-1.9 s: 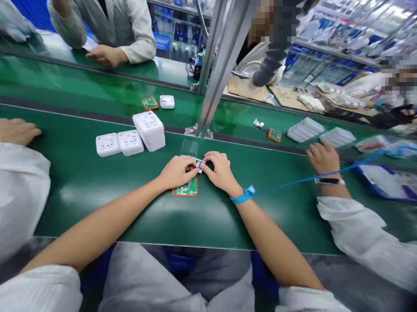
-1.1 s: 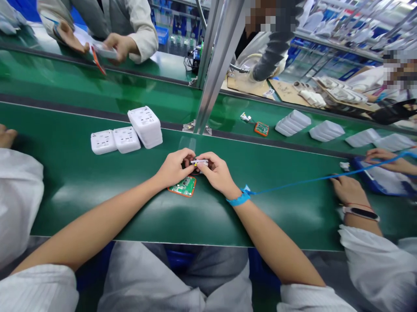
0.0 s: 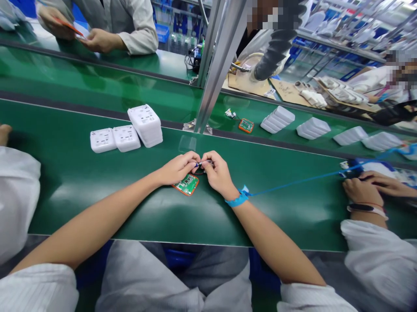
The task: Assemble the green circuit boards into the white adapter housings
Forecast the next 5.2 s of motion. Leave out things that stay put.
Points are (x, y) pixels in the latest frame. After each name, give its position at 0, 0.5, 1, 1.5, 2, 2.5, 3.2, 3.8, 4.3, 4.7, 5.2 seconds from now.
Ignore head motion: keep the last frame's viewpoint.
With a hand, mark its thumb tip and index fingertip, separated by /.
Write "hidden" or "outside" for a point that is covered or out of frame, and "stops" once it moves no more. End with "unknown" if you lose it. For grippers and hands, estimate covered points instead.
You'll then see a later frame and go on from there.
green circuit board with orange frame: (187, 185) (185, 184) (194, 184) (203, 184) (210, 191) (202, 189) hidden hidden (209, 171) stops
white adapter housing: (143, 115) (143, 115) (143, 115) (142, 116) (189, 181) (189, 174) (197, 170) stops
left hand: (196, 164)/(199, 164) (195, 163)/(196, 162) (196, 163)/(196, 158) (150, 126)/(141, 115) (192, 154)/(181, 173) (192, 159)/(185, 171) (195, 158)/(188, 171) (193, 157)/(187, 170) (188, 154)/(184, 166) (192, 158)/(183, 170) (190, 156)/(184, 169)
right hand: (202, 161)/(202, 164) (201, 163)/(200, 165) (201, 162)/(200, 166) (213, 165)/(212, 161) (198, 174)/(195, 171) (191, 177)/(190, 170) (199, 169)/(198, 171) (195, 169)/(192, 173) (201, 184)/(207, 159) (208, 179)/(205, 161) (203, 182)/(205, 164)

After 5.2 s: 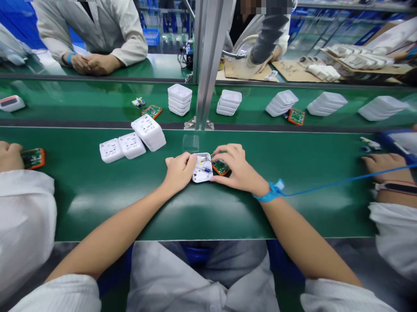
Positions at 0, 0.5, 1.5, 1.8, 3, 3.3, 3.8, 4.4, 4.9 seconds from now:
green circuit board with orange frame: (220, 166) (214, 158) (234, 171) (218, 153) (175, 104) stops
white adapter housing: (202, 167) (202, 169) (214, 160) hidden hidden (176, 85) stops
stack of white housings: (229, 102) (229, 102) (229, 102) (229, 102) (173, 93) (169, 66) (98, 127) (193, 149) (186, 150)
stack of white housings: (281, 103) (281, 103) (281, 103) (281, 103) (255, 101) (237, 116) (184, 148) (224, 139) (202, 135)
left hand: (194, 154)/(190, 168) (194, 155)/(191, 168) (199, 156)/(197, 159) (197, 154)/(195, 159) (179, 110)/(164, 89) (172, 95)/(161, 60) (130, 148)/(107, 100) (188, 169)/(189, 129) (192, 165)/(182, 129)
right hand: (211, 178)/(210, 160) (208, 169)/(206, 169) (214, 164)/(214, 156) unknown

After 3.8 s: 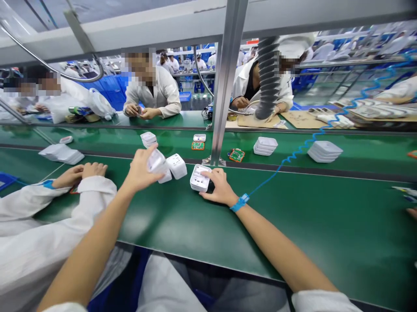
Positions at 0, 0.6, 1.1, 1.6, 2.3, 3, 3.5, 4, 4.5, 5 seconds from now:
stack of white housings: (156, 162) (208, 180) (203, 180) (202, 177) (195, 169) stops
stack of white housings: (201, 178) (228, 174) (212, 170) (199, 162) (194, 157) stops
stack of white housings: (265, 146) (265, 146) (265, 146) (265, 146) (265, 146) (265, 146) (205, 142) (229, 141) (214, 170) (212, 167)
left hand: (166, 175)/(160, 146) (203, 195)/(206, 164) (207, 192)/(201, 164) (204, 183)/(200, 162) (206, 188)/(190, 172) (220, 208)/(219, 205) (228, 223)/(224, 216) (228, 221)/(223, 216) (229, 223)/(226, 215) (225, 218)/(224, 215)
right hand: (202, 194)/(200, 173) (226, 190)/(230, 167) (214, 185)/(215, 162) (203, 177)/(205, 155) (195, 173)/(201, 146) (240, 161)/(241, 161) (213, 148)/(216, 138) (224, 147)/(232, 138) (209, 179)/(223, 168) (254, 162)/(258, 159)

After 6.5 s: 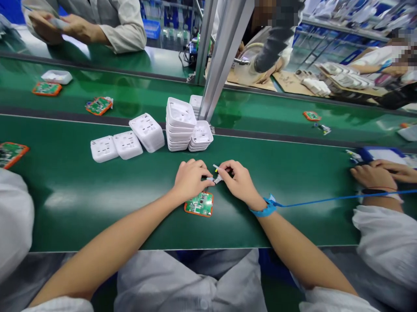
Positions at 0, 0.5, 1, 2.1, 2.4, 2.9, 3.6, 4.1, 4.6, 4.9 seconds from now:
green circuit board with orange frame: (199, 204) (204, 191) (204, 192) (204, 242) (237, 268) (219, 188) (211, 179) (217, 164) (222, 162) (221, 162)
white adapter housing: (104, 148) (104, 148) (104, 148) (105, 151) (109, 167) (196, 184) (196, 179) (196, 174) (196, 171) (195, 171)
left hand: (215, 182)/(213, 178) (213, 174)/(211, 172) (212, 175)/(211, 174) (105, 164)/(100, 147) (117, 173)/(102, 164) (194, 164)/(186, 179) (198, 179)/(190, 179) (202, 188)/(187, 180) stops
right hand: (218, 169)/(221, 172) (217, 172)/(215, 173) (218, 174)/(214, 176) (212, 182)/(217, 173) (209, 181)/(200, 175) (207, 173)/(199, 173) (198, 183)/(198, 171) (201, 176)/(201, 180) (196, 177)/(201, 184) (195, 176)/(202, 184)

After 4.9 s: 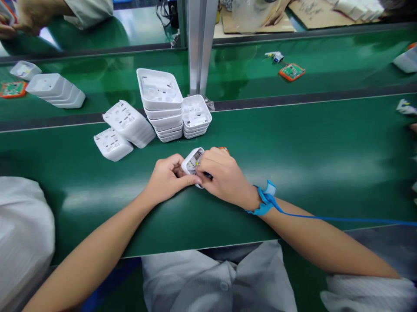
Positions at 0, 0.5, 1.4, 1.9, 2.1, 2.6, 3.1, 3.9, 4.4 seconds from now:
green circuit board with orange frame: (223, 151) (219, 153) (214, 155) (206, 153) (210, 156) (216, 168) (209, 183) (217, 74) (174, 81)
white adapter housing: (194, 165) (193, 165) (194, 174) (189, 172) (188, 176) (197, 178) (189, 183) (228, 48) (220, 50)
green circuit board with orange frame: (292, 72) (292, 72) (292, 72) (292, 72) (292, 72) (292, 72) (292, 72) (233, 162) (188, 232)
left hand: (205, 184)/(186, 176) (203, 183)/(184, 174) (196, 170)/(184, 171) (194, 166)/(187, 169) (194, 170)/(186, 171) (195, 170)/(191, 171) (194, 164)/(189, 169) (192, 173)/(193, 167) (194, 169)/(194, 164)
right hand: (194, 172)/(204, 180) (195, 172)/(200, 179) (203, 171)/(202, 172) (201, 165)/(201, 166) (200, 162)/(203, 147) (197, 177)/(197, 156) (198, 192)/(189, 153) (208, 88)/(228, 68) (198, 199)/(209, 162)

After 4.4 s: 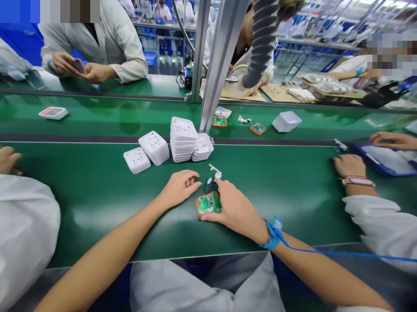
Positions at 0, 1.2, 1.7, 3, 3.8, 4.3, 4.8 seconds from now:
green circuit board with orange frame: (208, 204) (198, 224) (197, 220) (204, 221) (218, 209) (225, 209) (249, 207)
white adapter housing: (152, 143) (152, 143) (152, 143) (152, 143) (152, 143) (159, 139) (196, 180)
left hand: (201, 183)/(200, 179) (198, 201)/(197, 197) (202, 197)/(200, 194) (201, 201)/(203, 188) (162, 160)/(159, 156) (188, 147)/(179, 125) (198, 199)/(208, 157)
right hand: (203, 208)/(213, 178) (215, 195)/(212, 194) (216, 192)/(212, 193) (207, 191)/(204, 198) (220, 179)/(219, 174) (221, 180)/(216, 175) (234, 182)/(225, 182)

